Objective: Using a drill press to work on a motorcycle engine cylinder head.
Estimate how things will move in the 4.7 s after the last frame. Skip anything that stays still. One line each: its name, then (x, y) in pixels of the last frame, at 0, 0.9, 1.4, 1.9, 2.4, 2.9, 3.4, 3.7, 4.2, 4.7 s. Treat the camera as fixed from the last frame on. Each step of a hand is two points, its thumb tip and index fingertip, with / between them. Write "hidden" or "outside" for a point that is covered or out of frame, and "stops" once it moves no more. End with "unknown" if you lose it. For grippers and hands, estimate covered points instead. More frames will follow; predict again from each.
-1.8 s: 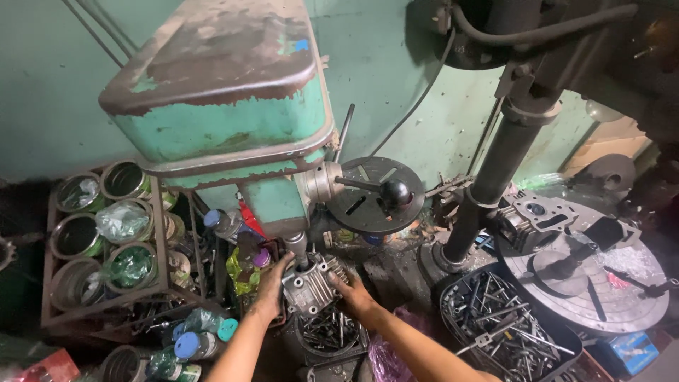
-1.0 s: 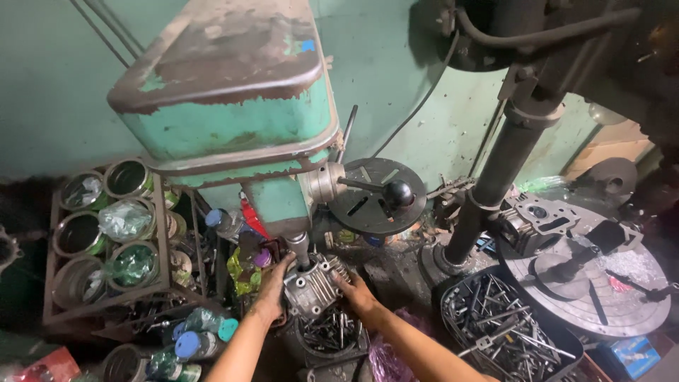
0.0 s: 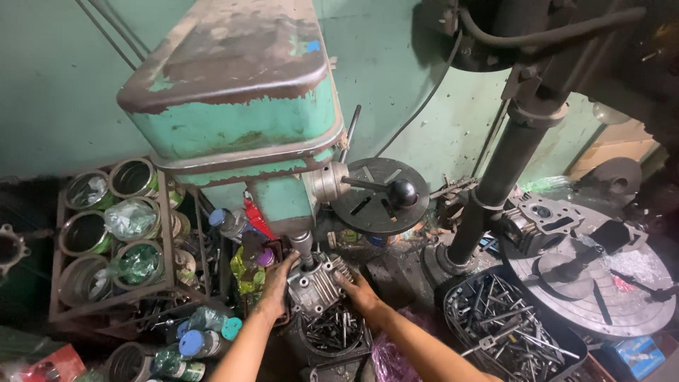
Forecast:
left hand: (295, 256)/(303, 262) (293, 266)/(302, 276) (296, 255)/(288, 278) (298, 256)/(292, 277) (297, 254)/(298, 273) (297, 253)/(302, 266) (297, 257)/(300, 274) (295, 253)/(297, 271) (293, 255)/(293, 269) (297, 254)/(294, 267)
right hand: (336, 275)/(347, 267) (338, 277)/(358, 281) (342, 264)/(335, 270) (341, 264)/(337, 272) (340, 262)/(334, 267) (339, 263)/(336, 276) (340, 266)/(337, 271) (339, 262)/(332, 273) (341, 262)/(335, 282) (337, 264)/(333, 275)

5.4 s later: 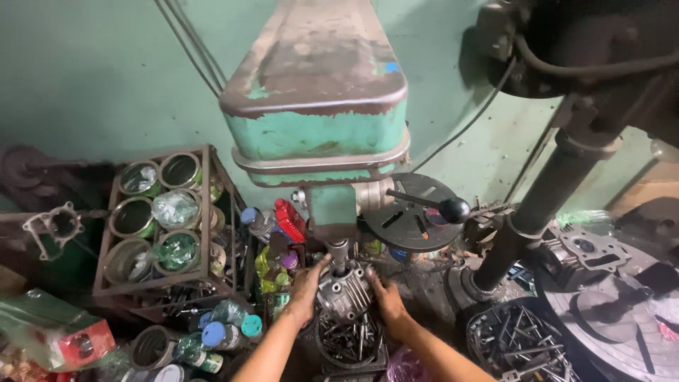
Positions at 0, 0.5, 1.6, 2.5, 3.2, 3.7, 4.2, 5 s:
left hand: (327, 258)/(310, 281) (326, 259)/(333, 268) (328, 258)/(326, 282) (331, 260)/(321, 277) (330, 260)/(319, 269) (327, 260)/(325, 280) (330, 259)/(327, 282) (330, 258)/(322, 278)

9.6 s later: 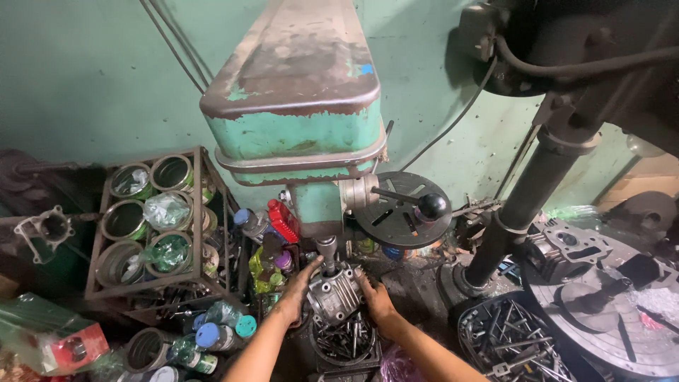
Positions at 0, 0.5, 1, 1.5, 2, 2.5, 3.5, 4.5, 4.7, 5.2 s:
left hand: (320, 260)/(323, 266) (320, 257)/(324, 267) (324, 258)/(315, 266) (320, 259)/(317, 262) (323, 258)/(315, 271) (322, 260)/(322, 281) (323, 260)/(315, 272) (321, 262)/(321, 278) (320, 259)/(319, 279) (319, 262)/(322, 273)

